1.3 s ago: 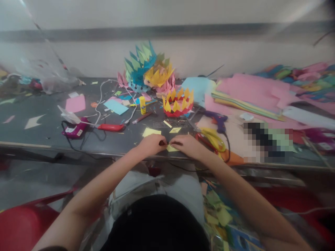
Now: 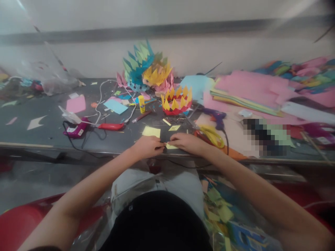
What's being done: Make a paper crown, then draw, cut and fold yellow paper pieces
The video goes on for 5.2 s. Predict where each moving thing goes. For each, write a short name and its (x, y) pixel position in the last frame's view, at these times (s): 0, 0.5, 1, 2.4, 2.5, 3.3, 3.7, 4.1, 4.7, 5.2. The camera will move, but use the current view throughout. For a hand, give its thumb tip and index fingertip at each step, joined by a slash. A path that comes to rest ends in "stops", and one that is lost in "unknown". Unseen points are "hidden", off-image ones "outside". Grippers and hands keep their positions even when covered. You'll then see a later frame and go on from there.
folded yellow paper piece: (171, 146) (171, 145) (172, 148) (172, 143) (172, 143) hidden hidden (172, 144) (174, 136) (175, 124)
left hand: (162, 147)/(164, 146) (169, 154)/(165, 148) (167, 151)/(167, 152) (170, 146)/(171, 147) (170, 147)/(171, 147) (170, 152)/(170, 150) (171, 155)/(170, 153) (171, 153)/(170, 153) (155, 139)/(154, 128) (151, 134)/(153, 130)
right hand: (173, 143)/(167, 145) (176, 146)/(172, 144) (174, 155)/(172, 153) (172, 143)/(175, 146) (172, 143)/(175, 145) (171, 142)/(174, 145) (171, 143)/(173, 146) (174, 141)/(175, 143) (175, 145)/(172, 141) (164, 136)/(163, 132)

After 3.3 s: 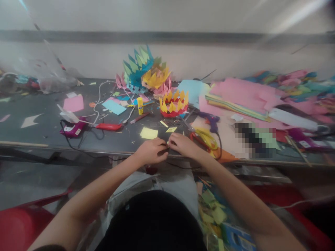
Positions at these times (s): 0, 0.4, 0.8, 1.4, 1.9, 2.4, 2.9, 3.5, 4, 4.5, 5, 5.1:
folded yellow paper piece: hidden hidden (169, 144) (171, 137) (172, 125) stops
yellow paper square: (149, 133) (149, 133) (149, 133) (152, 133) (153, 134) (159, 136) (163, 138) (162, 143) stops
left hand: (167, 152)/(166, 150) (168, 155)/(166, 153) (168, 153)/(166, 153) (152, 139)/(152, 129) (149, 135)/(151, 131) (156, 134)/(156, 128) (148, 129)/(153, 124) (154, 141)/(159, 143) (153, 142)/(158, 144) (154, 145)/(158, 146) (154, 146)/(160, 145) (152, 147)/(160, 143)
right hand: (168, 143)/(171, 146) (168, 143)/(170, 147) (171, 142)/(172, 144) (172, 146)/(169, 141) (161, 136)/(161, 133) (162, 136)/(162, 128) (168, 137)/(166, 134) (171, 143)/(165, 144) (171, 144)/(165, 145) (171, 145)/(165, 145) (166, 147)/(160, 143) (166, 146)/(161, 142)

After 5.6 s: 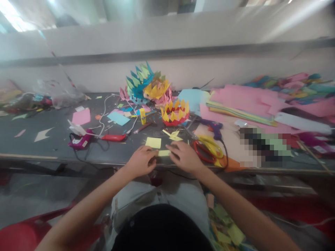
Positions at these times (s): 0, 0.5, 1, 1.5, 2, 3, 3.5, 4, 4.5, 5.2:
yellow paper square: (164, 153) (165, 151) (167, 148) (167, 155) stops
left hand: (155, 159)/(159, 152) (162, 157)/(160, 152) (162, 148)/(162, 151) (165, 147)/(162, 151) (165, 146)/(162, 150) (165, 154)/(166, 154) (165, 156)/(167, 154) (165, 156)/(167, 155) (166, 154)/(166, 153) (164, 167)/(168, 154)
right hand: (170, 153)/(166, 147) (173, 150)/(171, 151) (170, 148)/(172, 146) (172, 149)/(169, 143) (169, 148)/(170, 149) (171, 152)/(166, 153) (171, 153)/(165, 153) (171, 153)/(165, 154) (170, 153)/(165, 154) (169, 154)/(169, 155)

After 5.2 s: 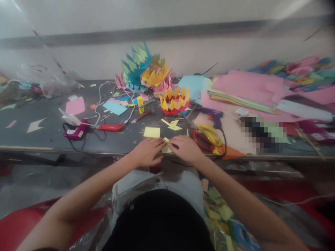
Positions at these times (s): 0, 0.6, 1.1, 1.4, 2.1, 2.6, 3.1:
yellow paper square: (166, 146) (167, 147) (167, 142) (168, 139) (166, 142) stops
left hand: (163, 157)/(167, 143) (164, 143)/(167, 141) (166, 142)/(165, 141) (169, 138)/(164, 141) (161, 137)/(159, 139) (163, 139)/(161, 141) (165, 142)/(165, 142)
right hand: (168, 144)/(168, 145) (170, 152)/(167, 151) (173, 153)/(174, 155) (173, 136)/(171, 139) (168, 138)/(167, 140) (167, 138)/(166, 138) (170, 139)/(166, 141)

